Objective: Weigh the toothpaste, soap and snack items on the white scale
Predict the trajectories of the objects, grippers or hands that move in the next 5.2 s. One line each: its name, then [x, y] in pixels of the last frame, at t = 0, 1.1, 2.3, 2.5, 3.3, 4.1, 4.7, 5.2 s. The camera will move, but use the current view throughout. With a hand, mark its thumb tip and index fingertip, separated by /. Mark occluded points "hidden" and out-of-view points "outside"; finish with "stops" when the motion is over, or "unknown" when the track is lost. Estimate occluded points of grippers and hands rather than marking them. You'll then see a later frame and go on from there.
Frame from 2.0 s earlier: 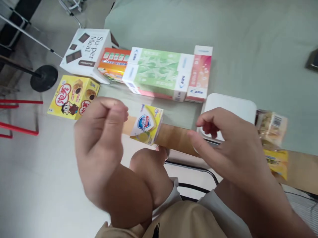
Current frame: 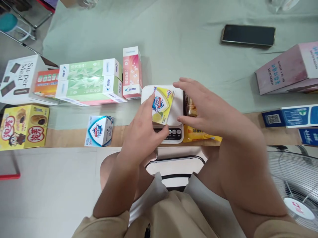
yellow Safeguard soap box: [162, 106] [275, 65] [220, 98] [215, 99] stops
blue and white Safeguard soap box: [99, 131] [99, 131] [99, 131] [99, 131] [103, 129] [166, 103] [166, 102] [226, 88]
left hand: [163, 124]/[155, 94] [199, 146]/[182, 88] [179, 122]/[167, 87] [135, 110]/[126, 89] [108, 142]/[84, 119] [169, 120]/[153, 86] [151, 124]/[144, 101] [153, 116]/[155, 109]
right hand: [182, 117]/[170, 86] [261, 63]/[299, 46] [215, 93]/[218, 85] [216, 87]/[221, 79] [160, 113]/[160, 101] [178, 100]/[173, 88] [159, 114]/[153, 89] [213, 85]/[227, 72]

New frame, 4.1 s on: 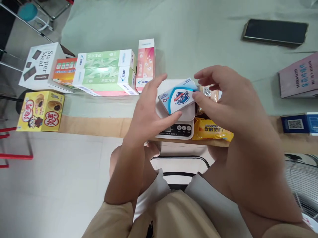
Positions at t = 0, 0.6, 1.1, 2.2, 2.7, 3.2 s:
blue and white Safeguard soap box: [179, 97] [175, 98] [247, 87] [235, 92] stops
left hand: [182, 115]/[171, 77] [163, 117]/[160, 92] [168, 108]/[171, 101] [161, 103]/[166, 106] [157, 100]/[161, 104] [101, 102]/[111, 101]
right hand: [194, 94]/[190, 81] [171, 108]/[168, 82] [232, 82]/[248, 69] [234, 83]/[235, 66] [305, 58]/[317, 40] [202, 77]/[187, 53]

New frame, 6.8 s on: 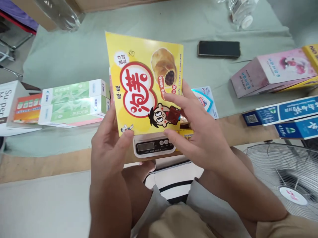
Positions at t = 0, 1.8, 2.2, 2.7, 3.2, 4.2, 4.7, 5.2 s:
yellow cream puff snack box: [145, 86] [215, 82] [218, 80] stops
orange carton: [27, 110] [27, 110] [27, 110] [27, 110] [27, 110] [6, 112] [122, 123] [256, 137]
left hand: [137, 127]/[126, 101] [213, 84]/[210, 66] [238, 62]/[229, 45] [80, 134]/[94, 131] [5, 147]/[14, 133] [2, 148]/[15, 134] outside/[42, 133] [261, 177]/[240, 148]
right hand: [171, 127]/[159, 97] outside outside/[311, 56] [175, 136]/[170, 126] [35, 139]/[43, 130] [21, 123]/outside unknown

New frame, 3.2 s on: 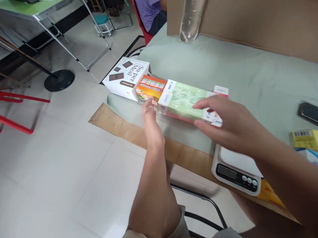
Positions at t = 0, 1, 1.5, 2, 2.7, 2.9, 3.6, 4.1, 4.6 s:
blue and white Safeguard soap box: [309, 156] [309, 156] [309, 156] [309, 156] [309, 156] [309, 156] outside outside outside
orange carton: [151, 89] [145, 78] [235, 137] outside outside outside outside stops
clear-wrapped pastry snack: [282, 156] [282, 156] [282, 156] [282, 156] [282, 156] [282, 156] [282, 156] [276, 149] [281, 150]
yellow soap packet: [271, 192] [271, 192] [271, 192] [271, 192] [271, 192] [271, 192] [271, 192] [281, 183] [288, 185]
left hand: [148, 105]/[152, 98] [132, 102]/[142, 96] [169, 96]/[175, 110] outside outside outside [300, 172]/[307, 153] [280, 186]/[287, 162] [283, 187]/[291, 163]
right hand: [198, 119]/[191, 111] [150, 91]/[144, 72] unknown

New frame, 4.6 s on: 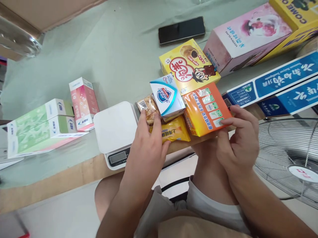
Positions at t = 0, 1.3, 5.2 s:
white Super Meal box: [4, 147] [4, 147] [147, 49]
yellow soap packet: [173, 131] [166, 134] [166, 134]
left hand: [166, 139]/[157, 114] [48, 166]/[15, 195] outside
right hand: [221, 128]/[216, 124] [127, 176]/[140, 222] [183, 163]/[183, 134]

